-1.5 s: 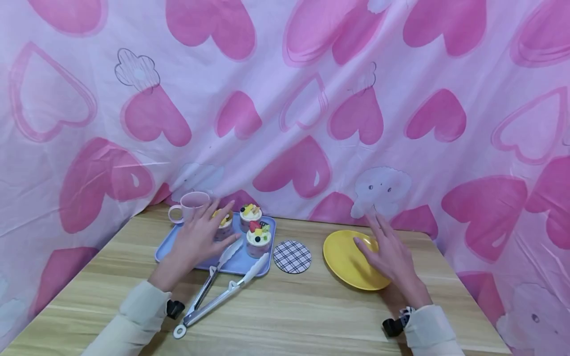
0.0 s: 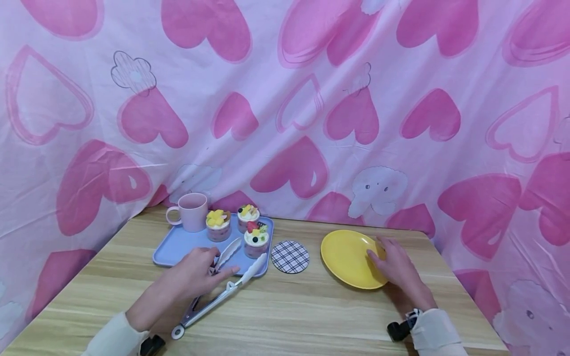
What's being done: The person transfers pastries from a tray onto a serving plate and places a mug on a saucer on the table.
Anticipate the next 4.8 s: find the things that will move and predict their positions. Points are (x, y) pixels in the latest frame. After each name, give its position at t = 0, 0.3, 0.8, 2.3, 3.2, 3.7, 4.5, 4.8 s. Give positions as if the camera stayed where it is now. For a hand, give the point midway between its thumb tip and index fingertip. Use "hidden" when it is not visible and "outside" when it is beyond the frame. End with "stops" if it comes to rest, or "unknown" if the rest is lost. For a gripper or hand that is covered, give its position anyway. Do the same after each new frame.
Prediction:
metal tongs with white tips: (217, 286) (217, 285) (217, 282) (214, 266) (219, 257) stops
left hand: (229, 268) (228, 279) (227, 280) (219, 265) (225, 253) (227, 256) (229, 253) (231, 250)
right hand: (375, 247) (375, 248) (384, 249) stops

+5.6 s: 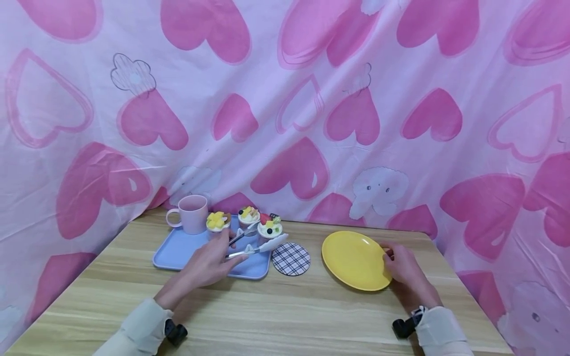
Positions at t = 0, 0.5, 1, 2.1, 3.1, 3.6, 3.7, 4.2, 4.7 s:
metal tongs with white tips: (231, 251) (244, 248) (256, 246) (282, 250) (306, 249) (316, 249) (316, 248) (321, 248) (321, 249)
strawberry-topped cupcake: (270, 232) (282, 230) (293, 229) (320, 237) (340, 236) (348, 239) (349, 239) (354, 239) (354, 239)
left hand: (241, 248) (254, 245) (266, 241) (294, 250) (317, 251) (327, 251) (328, 250) (333, 249) (333, 249)

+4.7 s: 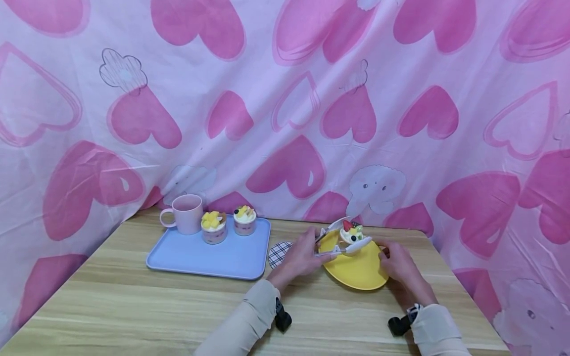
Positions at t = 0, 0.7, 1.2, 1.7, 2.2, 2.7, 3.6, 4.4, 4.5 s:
metal tongs with white tips: (318, 248) (313, 245) (308, 244) (300, 244) (294, 242) (287, 243) (266, 245) (244, 246) (241, 246)
left hand: (330, 248) (326, 246) (321, 244) (314, 243) (308, 243) (301, 244) (279, 241) (258, 241) (256, 240)

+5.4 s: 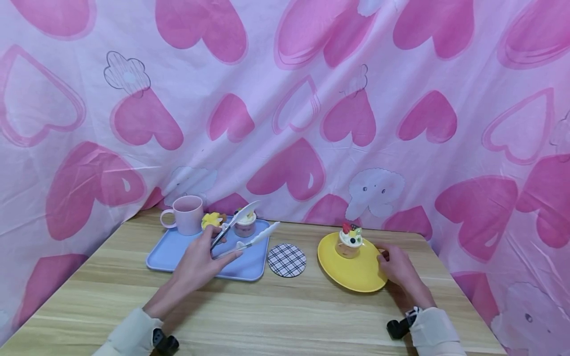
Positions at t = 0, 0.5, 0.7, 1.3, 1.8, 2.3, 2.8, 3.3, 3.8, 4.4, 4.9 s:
metal tongs with white tips: (219, 250) (210, 250) (206, 249) (190, 247) (183, 247) (179, 248) stops
left hand: (232, 245) (220, 243) (216, 241) (201, 239) (194, 238) (190, 238) (189, 240) (189, 244) (189, 248) stops

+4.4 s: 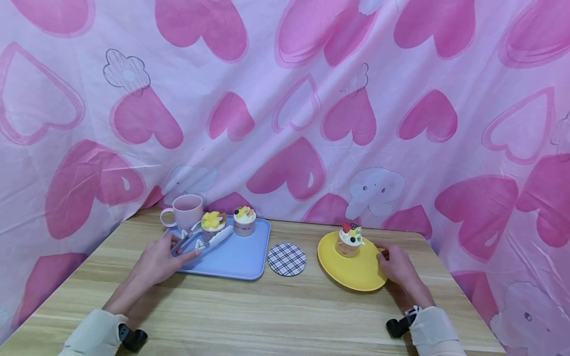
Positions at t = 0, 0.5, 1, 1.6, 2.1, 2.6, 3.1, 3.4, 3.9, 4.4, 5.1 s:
metal tongs with white tips: (179, 252) (179, 251) (180, 248) (181, 246) (186, 244) (200, 246) (218, 253) (225, 256) (240, 262) (252, 265) (262, 267)
mango-topped cupcake: (214, 226) (213, 225) (215, 220) (218, 218) (224, 215) (239, 217) (258, 227) (266, 232) (280, 238) (293, 242) (304, 244)
left hand: (187, 249) (188, 250) (189, 244) (194, 242) (200, 240) (212, 244) (231, 252) (239, 257) (254, 260) (267, 264) (278, 264)

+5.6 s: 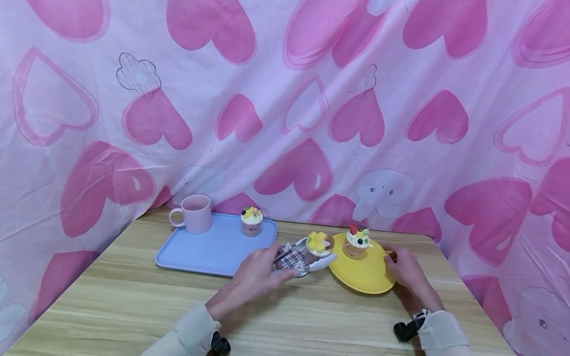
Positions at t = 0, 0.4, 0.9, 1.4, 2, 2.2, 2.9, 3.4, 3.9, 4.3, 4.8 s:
metal tongs with white tips: (277, 268) (281, 268) (289, 268) (294, 269) (305, 272) (309, 273) (311, 273) (295, 267) (298, 274) (297, 271) (294, 267)
mango-topped cupcake: (318, 248) (323, 249) (330, 251) (335, 254) (347, 258) (351, 260) (357, 263) (358, 262) (372, 266) stops
left hand: (293, 264) (298, 266) (305, 267) (310, 268) (321, 275) (324, 276) (328, 278) (311, 272) (317, 276) (314, 275) (312, 270)

